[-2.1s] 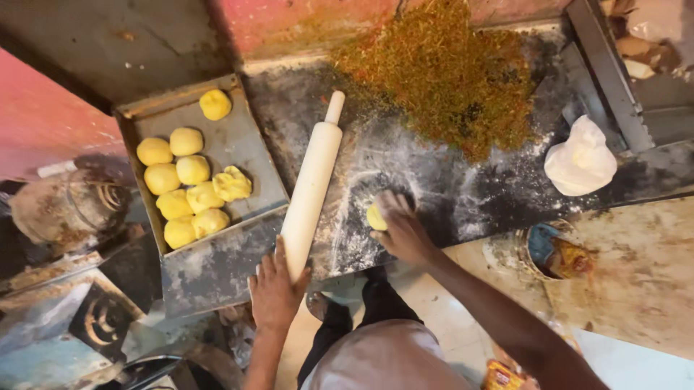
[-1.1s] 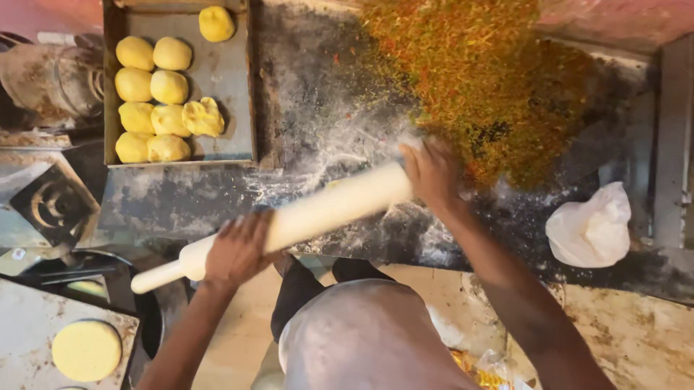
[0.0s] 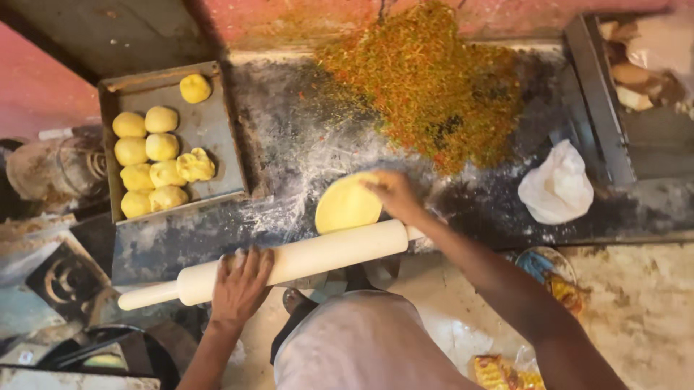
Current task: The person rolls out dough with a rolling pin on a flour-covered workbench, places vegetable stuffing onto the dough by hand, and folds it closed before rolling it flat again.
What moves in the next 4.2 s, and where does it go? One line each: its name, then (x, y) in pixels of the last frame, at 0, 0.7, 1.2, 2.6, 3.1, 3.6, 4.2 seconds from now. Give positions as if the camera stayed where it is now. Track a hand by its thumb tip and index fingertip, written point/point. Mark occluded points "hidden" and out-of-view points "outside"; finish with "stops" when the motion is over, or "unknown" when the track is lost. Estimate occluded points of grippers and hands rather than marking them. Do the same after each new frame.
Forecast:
white rolling pin: (293, 262) (236, 237) (244, 234) (300, 252) (255, 232) (243, 226) (245, 229)
yellow dough piece: (349, 204) (339, 206) (336, 209) (351, 185) (370, 181) (337, 191) (340, 196)
left hand: (270, 284)/(265, 249) (247, 266)/(214, 247) (263, 254)/(227, 233) (278, 273)/(273, 241) (267, 257)/(233, 243) (262, 247)/(226, 243) (265, 253)/(225, 236)
right hand: (363, 187)/(362, 182) (356, 193)/(349, 181) (316, 239)/(312, 212) (370, 160)/(364, 158) (370, 159)/(368, 150) (344, 243)/(338, 208) (337, 249)/(327, 216)

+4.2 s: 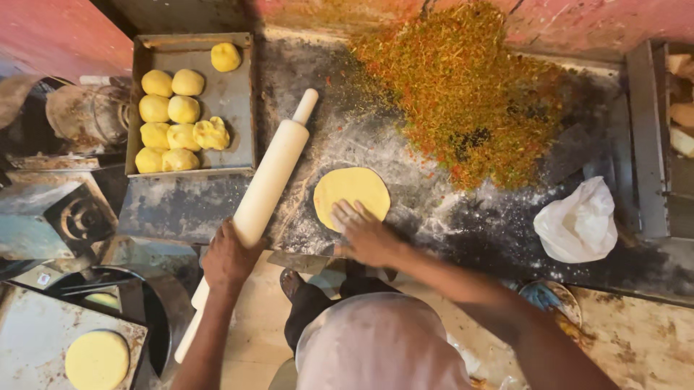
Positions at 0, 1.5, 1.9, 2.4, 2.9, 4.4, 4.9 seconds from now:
white rolling pin: (252, 217) (311, 244) (317, 231) (305, 171) (323, 239) (262, 210) (331, 208)
left hand: (267, 243)/(231, 220) (285, 265)/(281, 225) (296, 256)/(281, 219) (269, 175)/(246, 143) (294, 275)/(278, 245) (256, 250)/(229, 224) (299, 229)/(284, 181)
right hand: (337, 254)/(333, 218) (416, 216)/(420, 222) (409, 177)/(417, 185) (386, 108)/(403, 129) (419, 199)/(425, 206) (317, 246)/(325, 208) (424, 148)/(425, 150)

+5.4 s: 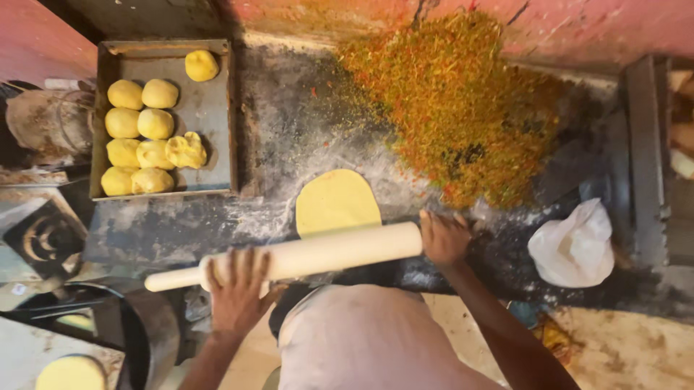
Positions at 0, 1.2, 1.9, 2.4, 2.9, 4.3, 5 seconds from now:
white rolling pin: (312, 256) (244, 229) stops
yellow dough piece: (338, 208) (333, 243) (277, 207) (315, 208) (346, 211) stops
left hand: (279, 285)/(263, 242) (307, 248)/(315, 240) (257, 214)/(267, 205) (320, 212)/(322, 194) (292, 252)/(318, 232) (434, 100)/(409, 89) (452, 129)/(431, 110)
right hand: (422, 214)/(424, 213) (400, 223)/(393, 211) (593, 245)/(591, 242) (382, 224)/(403, 186) (400, 219)/(386, 211) unknown

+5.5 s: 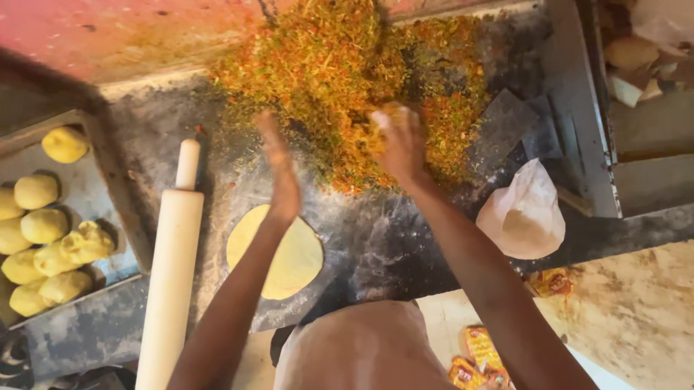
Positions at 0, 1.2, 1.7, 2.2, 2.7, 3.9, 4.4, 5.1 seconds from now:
yellow dough piece: (275, 251) (275, 251) (275, 251) (275, 251) (275, 251) (278, 268) (276, 256) (279, 260)
handful of vegetable stuffing: (363, 135) (245, 269) (249, 268) (265, 275) (265, 275) (260, 289) (256, 259) (257, 258)
left hand: (280, 154)/(263, 120) (221, 259)/(253, 231) (237, 257)/(254, 235) (252, 182)/(259, 144) (231, 209)/(224, 200) (240, 267)/(242, 261) (269, 264)/(268, 257) (270, 266)/(266, 260)
right hand: (372, 141)/(380, 110) (259, 288)/(246, 254) (266, 263)/(268, 237) (379, 116)/(381, 135) (324, 243)/(326, 235) (307, 258)/(308, 250) (283, 261)/(282, 250) (272, 240)/(266, 227)

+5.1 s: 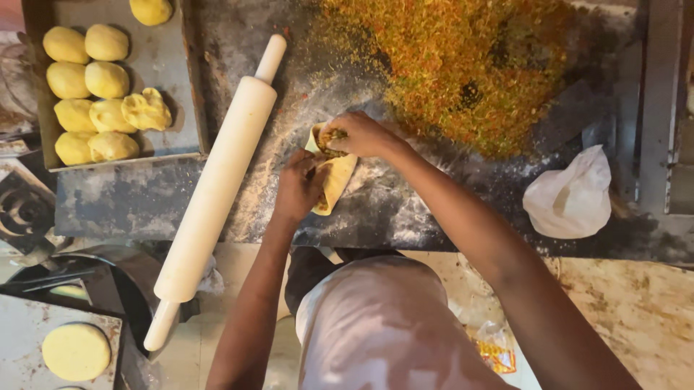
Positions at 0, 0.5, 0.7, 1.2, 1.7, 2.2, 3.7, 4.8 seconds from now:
yellow dough piece: (332, 169) (327, 160) (326, 157) (328, 165) (325, 169) (327, 170) (320, 180) (315, 195)
handful of vegetable stuffing: (329, 146) (327, 138) (326, 134) (332, 144) (331, 150) (331, 156) (303, 195) (313, 209)
left hand: (326, 170)/(322, 163) (321, 158)/(320, 147) (318, 158)/(317, 147) (317, 157)/(317, 142) (318, 152)/(318, 137) (320, 157)/(322, 143) (319, 156)/(315, 145) (295, 181)/(303, 155)
right hand: (330, 147)/(325, 135) (340, 129)/(322, 126) (315, 114)/(301, 113) (341, 137)/(324, 139) (346, 149)/(325, 141) (351, 142)/(347, 136) (333, 161)/(329, 152) (304, 177)/(306, 177)

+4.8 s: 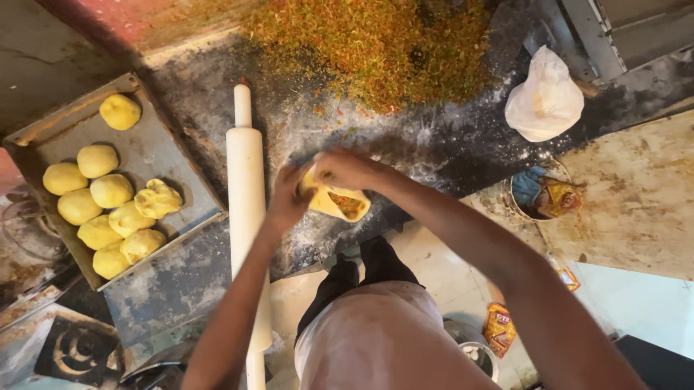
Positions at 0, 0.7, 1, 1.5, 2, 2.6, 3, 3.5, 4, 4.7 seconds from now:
yellow dough piece: (338, 195) (336, 191) (339, 197) (339, 196) (343, 196) (340, 194) (334, 192) (332, 192) (326, 193) (318, 187)
handful of vegetable stuffing: (346, 204) (346, 182) (344, 188) hidden hidden hidden hidden hidden hidden hidden
left hand: (316, 192)/(313, 165) (334, 211)/(317, 185) (333, 212)/(317, 186) (333, 201)/(331, 172) (334, 204)/(337, 174) (334, 204)/(336, 182) (330, 204)/(333, 176) (328, 200)/(323, 170) (321, 208)/(302, 182) (305, 199)/(278, 173)
right hand: (322, 184)/(324, 183) (340, 216)/(339, 191) (349, 178)/(347, 170) (358, 191)/(342, 184) (351, 191)/(345, 187) (359, 196)/(357, 184) (344, 194)/(340, 187) (339, 191)/(335, 186) (329, 196)/(327, 191) (318, 193)/(324, 183)

